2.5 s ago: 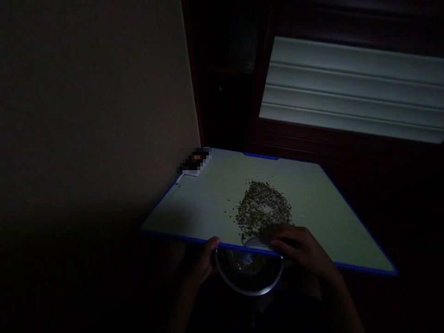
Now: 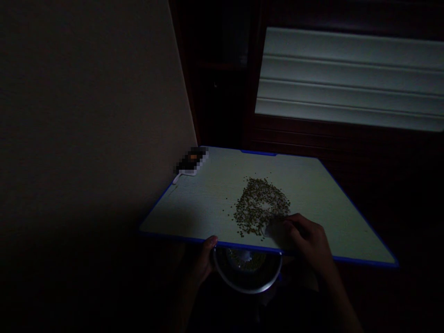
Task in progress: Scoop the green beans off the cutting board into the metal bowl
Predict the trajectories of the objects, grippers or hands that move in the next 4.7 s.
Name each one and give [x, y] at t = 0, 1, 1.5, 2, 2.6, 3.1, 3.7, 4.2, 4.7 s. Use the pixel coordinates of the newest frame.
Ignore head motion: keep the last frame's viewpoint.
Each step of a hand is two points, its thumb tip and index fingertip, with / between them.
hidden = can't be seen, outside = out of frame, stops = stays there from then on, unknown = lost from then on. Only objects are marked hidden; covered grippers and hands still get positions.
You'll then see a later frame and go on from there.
clear plastic spoon: [276, 226] [273, 229] [271, 228] [269, 233] [266, 236] [265, 237] [277, 225] [273, 229] [268, 238]
right hand: [287, 225]/[284, 228] [284, 226]/[280, 228] [284, 228]/[281, 230] [284, 232]/[278, 231] [280, 235]/[275, 233] [279, 237]/[274, 237] [288, 225]/[284, 228] [287, 229]/[284, 231] [282, 237]/[279, 238]

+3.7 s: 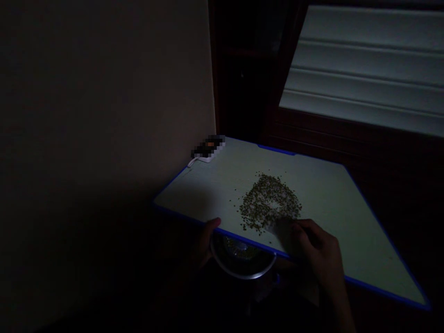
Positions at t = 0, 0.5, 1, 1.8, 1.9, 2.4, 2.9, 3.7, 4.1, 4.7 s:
clear plastic spoon: [283, 227] [278, 229] [271, 237] [279, 231] [276, 232] [279, 231] [273, 233] [279, 229] [273, 229] [271, 234]
right hand: [295, 229]/[291, 231] [293, 232]/[290, 234] [287, 240]/[283, 240] [291, 235]/[288, 235] [291, 236]/[288, 235] [291, 235]/[288, 234] [290, 237]/[287, 236] [290, 233]/[288, 232] [288, 235]/[284, 232] [287, 237]/[283, 237]

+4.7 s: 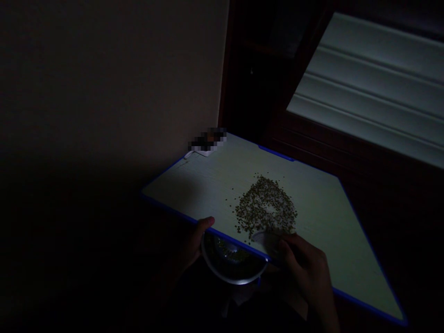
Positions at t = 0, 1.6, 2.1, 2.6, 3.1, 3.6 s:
right hand: [282, 245]/[277, 244] [282, 244]/[277, 242] [279, 246]/[273, 242] [277, 250]/[269, 247] [282, 244]/[276, 241] [288, 242]/[283, 233]

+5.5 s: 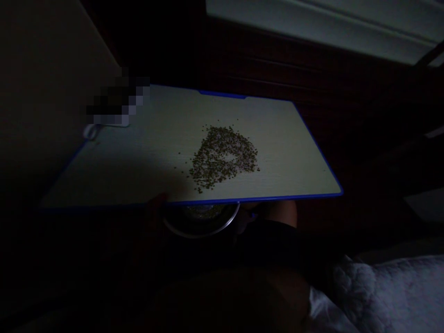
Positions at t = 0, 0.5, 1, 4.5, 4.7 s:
clear plastic spoon: hidden hidden [252, 176] [219, 185] [226, 172]

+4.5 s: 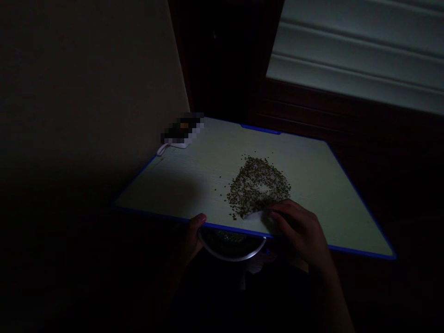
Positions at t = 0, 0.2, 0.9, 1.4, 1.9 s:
clear plastic spoon: [257, 215] [264, 203] [267, 208] stops
right hand: [275, 217]/[267, 211] [281, 209]/[275, 203] [283, 211]/[276, 205] stops

